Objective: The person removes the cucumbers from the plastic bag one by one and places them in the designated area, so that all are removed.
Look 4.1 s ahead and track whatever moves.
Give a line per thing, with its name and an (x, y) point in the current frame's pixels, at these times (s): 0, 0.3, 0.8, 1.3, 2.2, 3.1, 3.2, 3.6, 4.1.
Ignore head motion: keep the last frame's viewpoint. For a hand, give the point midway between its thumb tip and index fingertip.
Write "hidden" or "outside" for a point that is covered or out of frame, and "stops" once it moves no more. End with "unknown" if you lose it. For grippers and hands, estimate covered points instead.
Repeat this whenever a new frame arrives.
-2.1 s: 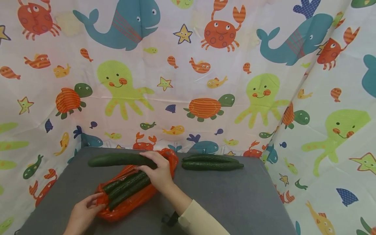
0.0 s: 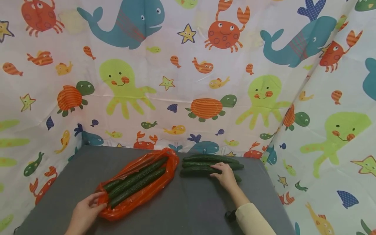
right hand: (211, 170) (212, 170) (212, 170) (206, 161) (168, 152) (153, 173) (152, 175) (148, 179) (146, 182)

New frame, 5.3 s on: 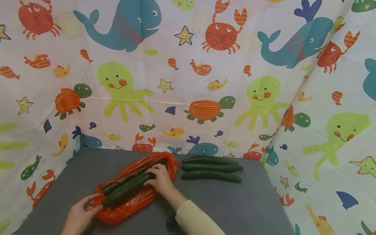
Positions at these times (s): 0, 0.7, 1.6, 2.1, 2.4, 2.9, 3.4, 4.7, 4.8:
green cucumber: (134, 184) (131, 180) (129, 175) (147, 167) (153, 167) (171, 168) (189, 171) (212, 182) (213, 182)
right hand: (147, 177) (147, 172) (145, 166) (160, 163) (168, 164) (186, 165) (198, 170) (220, 180) (220, 180)

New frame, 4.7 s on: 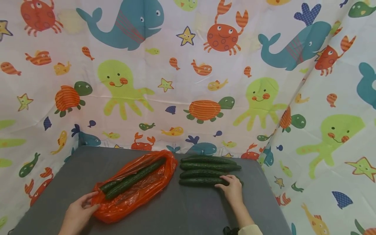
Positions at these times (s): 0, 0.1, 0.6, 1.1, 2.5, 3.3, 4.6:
right hand: (218, 180) (219, 180) (220, 178) (219, 178) (177, 167) (150, 170) (147, 176)

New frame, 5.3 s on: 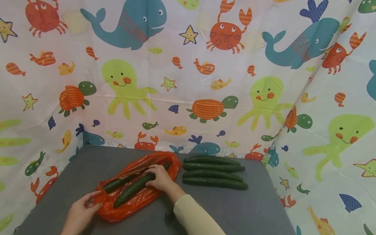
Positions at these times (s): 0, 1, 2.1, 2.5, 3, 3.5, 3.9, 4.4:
green cucumber: (141, 183) (140, 178) (140, 168) (155, 169) (177, 174) (195, 180) (205, 185) (216, 189)
right hand: (147, 177) (146, 174) (147, 164) (162, 166) (181, 172) (198, 179) (207, 183) (217, 186)

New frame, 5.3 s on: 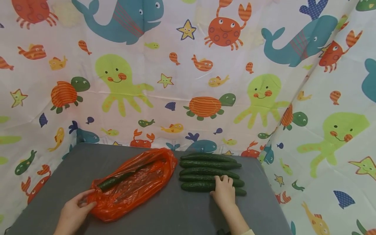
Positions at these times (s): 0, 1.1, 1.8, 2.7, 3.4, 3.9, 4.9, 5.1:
green cucumber: (213, 187) (220, 192) stops
green cucumber: (126, 175) (126, 175) (126, 174) (135, 183) (136, 180) (132, 175) (133, 171) (142, 169)
left hand: (101, 194) (104, 198) (102, 200) (102, 201) (102, 202) (102, 197) stops
right hand: (212, 183) (141, 177) (137, 171) (139, 178) (140, 177) (136, 173) (138, 168) (147, 166)

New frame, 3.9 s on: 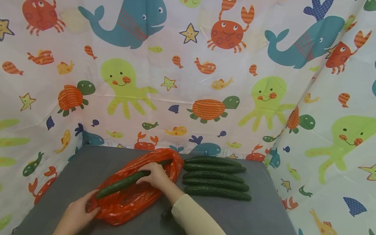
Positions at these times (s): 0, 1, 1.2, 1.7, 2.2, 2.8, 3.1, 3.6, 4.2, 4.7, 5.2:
green cucumber: (135, 178) (135, 173) (145, 171) (162, 172) (182, 176) (188, 181) (191, 185) (202, 191) (211, 196) (216, 199) (220, 201)
right hand: (139, 176) (141, 170) (150, 168) (167, 169) (183, 175) (191, 180) (194, 184) (202, 189) (210, 194) (214, 198) (217, 200)

